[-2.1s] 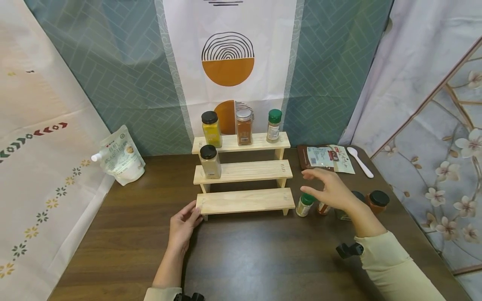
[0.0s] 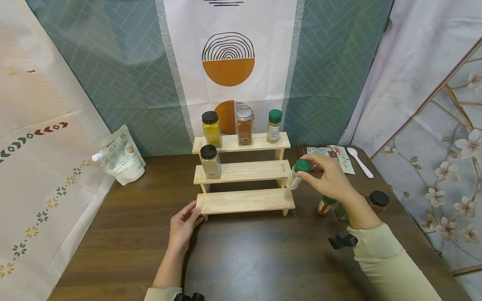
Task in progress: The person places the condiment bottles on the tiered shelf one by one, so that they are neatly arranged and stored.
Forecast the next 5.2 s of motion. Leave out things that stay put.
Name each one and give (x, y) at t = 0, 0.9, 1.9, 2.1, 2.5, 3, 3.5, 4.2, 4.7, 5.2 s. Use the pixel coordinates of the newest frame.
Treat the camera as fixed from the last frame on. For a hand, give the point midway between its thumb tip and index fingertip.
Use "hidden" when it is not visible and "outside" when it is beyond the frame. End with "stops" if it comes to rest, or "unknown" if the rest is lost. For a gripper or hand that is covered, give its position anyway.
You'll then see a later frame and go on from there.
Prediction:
green-capped bottle of pale seasoning: (297, 175) (265, 161) (247, 160) stops
right hand: (297, 168) (260, 152) (243, 152) (250, 154) (269, 159) (287, 166) (303, 174) (320, 185) (325, 198) (324, 196)

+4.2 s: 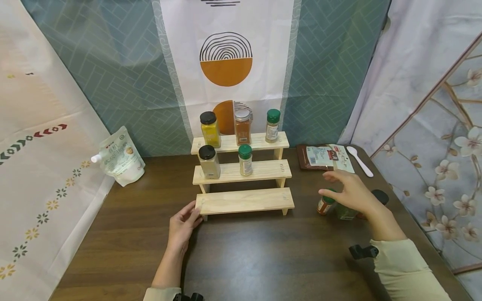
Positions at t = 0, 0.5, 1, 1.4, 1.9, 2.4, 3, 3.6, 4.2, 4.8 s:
green-capped bottle of orange spice: (325, 204) (328, 202) (326, 201) (319, 187) (310, 171) (295, 159) (277, 158) stops
right hand: (319, 184) (324, 197) (323, 195) (320, 182) (311, 165) (294, 151) (273, 150) (273, 150) (291, 158) (313, 165)

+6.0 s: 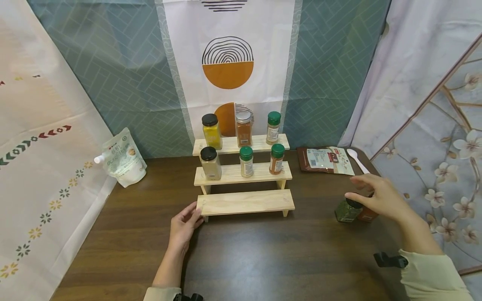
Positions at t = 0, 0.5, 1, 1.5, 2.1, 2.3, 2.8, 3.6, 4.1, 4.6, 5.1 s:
black-capped jar of green herbs: (349, 209) (349, 207) (349, 207) (342, 203) (325, 192) (318, 191) (299, 188) (275, 193) (259, 191) (242, 192) (231, 193)
right hand: (346, 188) (347, 200) (350, 202) (343, 197) (326, 188) (318, 186) (298, 184) (272, 187) (255, 186) (236, 187) (224, 188)

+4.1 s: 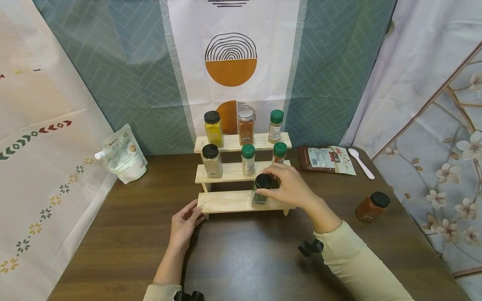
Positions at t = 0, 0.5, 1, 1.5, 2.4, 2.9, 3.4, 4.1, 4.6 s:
black-capped jar of green herbs: (261, 190) (244, 191) (233, 191) stops
right hand: (257, 185) (237, 186) (225, 186) (229, 184) (275, 182) (303, 181) (334, 178) (360, 184) (369, 198)

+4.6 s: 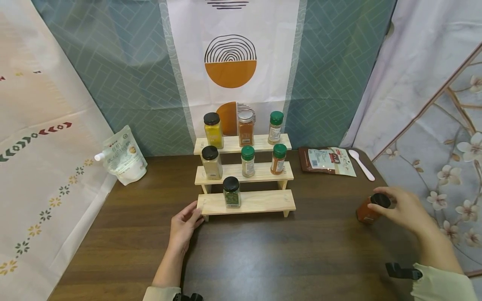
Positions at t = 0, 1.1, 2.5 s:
black-capped jar of red spice: (373, 208) (351, 200) (288, 191)
right hand: (369, 200) (350, 193) (285, 184)

